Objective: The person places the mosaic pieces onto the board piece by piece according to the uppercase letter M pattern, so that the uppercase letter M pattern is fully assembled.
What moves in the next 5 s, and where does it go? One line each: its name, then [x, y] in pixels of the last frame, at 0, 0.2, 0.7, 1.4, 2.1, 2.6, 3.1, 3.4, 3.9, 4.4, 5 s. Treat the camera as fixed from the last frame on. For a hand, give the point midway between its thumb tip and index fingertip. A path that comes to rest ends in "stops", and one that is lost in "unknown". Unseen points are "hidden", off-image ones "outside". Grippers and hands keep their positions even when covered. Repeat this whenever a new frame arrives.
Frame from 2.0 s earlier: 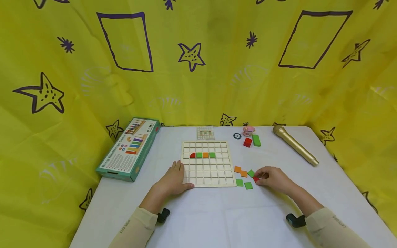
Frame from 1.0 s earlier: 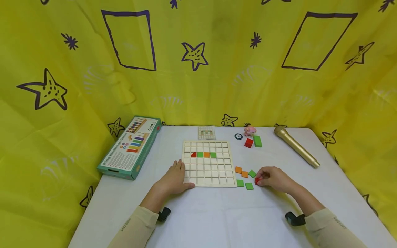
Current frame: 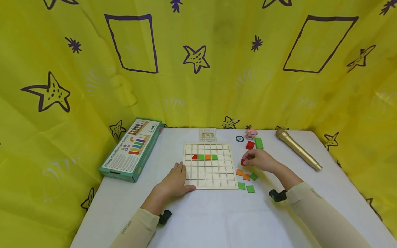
red quarter-circle mosaic piece: [243, 162] [238, 159] [229, 155] [223, 156] stops
right hand: [246, 163] [241, 160] [232, 155] [225, 156] [223, 157] [224, 158] [228, 154] [235, 156] [243, 162] [251, 169] [255, 175]

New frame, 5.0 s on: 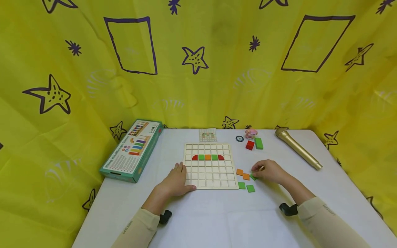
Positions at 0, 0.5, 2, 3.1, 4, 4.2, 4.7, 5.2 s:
green square mosaic piece: [253, 176] [253, 176] [238, 159] [201, 159] [194, 163] stops
right hand: [255, 174] [256, 176] [241, 158] [203, 158] [197, 163] [197, 163] [197, 163] [203, 161]

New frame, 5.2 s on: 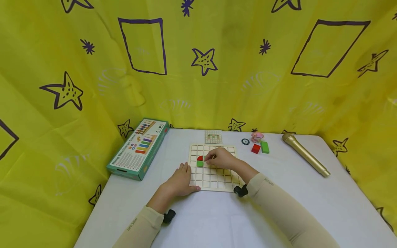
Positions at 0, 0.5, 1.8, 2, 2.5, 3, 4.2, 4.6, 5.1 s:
orange square mosaic piece: [251, 180] [251, 180] [251, 180] [251, 180] [252, 180] [252, 180] [224, 162] [212, 165] [203, 167]
right hand: [209, 162] [223, 165] [252, 180] [253, 181] [253, 182] [255, 180] [228, 162] [215, 163] [206, 166]

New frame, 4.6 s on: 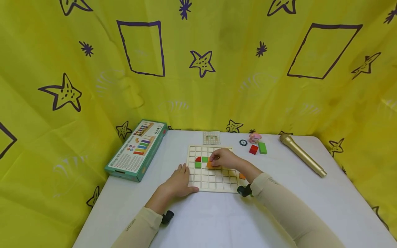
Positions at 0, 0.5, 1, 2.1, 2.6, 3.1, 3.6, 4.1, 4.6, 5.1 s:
orange square mosaic piece: [210, 165] [201, 168] [198, 170] stops
green square mosaic piece: [244, 189] [244, 189] [244, 189] [244, 189] [244, 189] [244, 189] [244, 189] [244, 189] [244, 189] [242, 179]
right hand: [213, 164] [204, 167] [202, 170] [207, 167] [223, 167] [236, 175] [245, 187] [246, 191] [246, 191] [244, 179]

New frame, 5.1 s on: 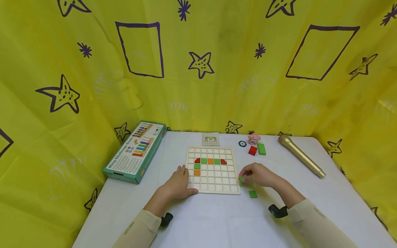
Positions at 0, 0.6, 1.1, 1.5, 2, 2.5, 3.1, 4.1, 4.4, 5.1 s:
green square mosaic piece: [241, 180] [224, 167] [215, 166] [211, 166] stops
right hand: [244, 180] [226, 166] [217, 164] [214, 165] [214, 167] [214, 169] [227, 173] [250, 191] [255, 196] [256, 195]

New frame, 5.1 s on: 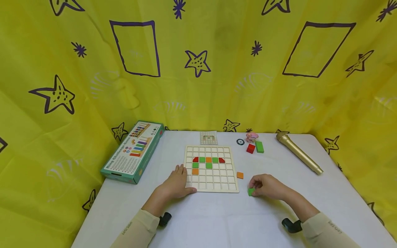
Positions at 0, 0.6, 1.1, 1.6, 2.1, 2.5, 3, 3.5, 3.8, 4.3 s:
green square mosaic piece: [251, 192] [246, 181] [232, 168] [225, 165] stops
right hand: [254, 193] [250, 180] [236, 168] [228, 163] [226, 166] [226, 168] [227, 167] [238, 169] [241, 173] [242, 177]

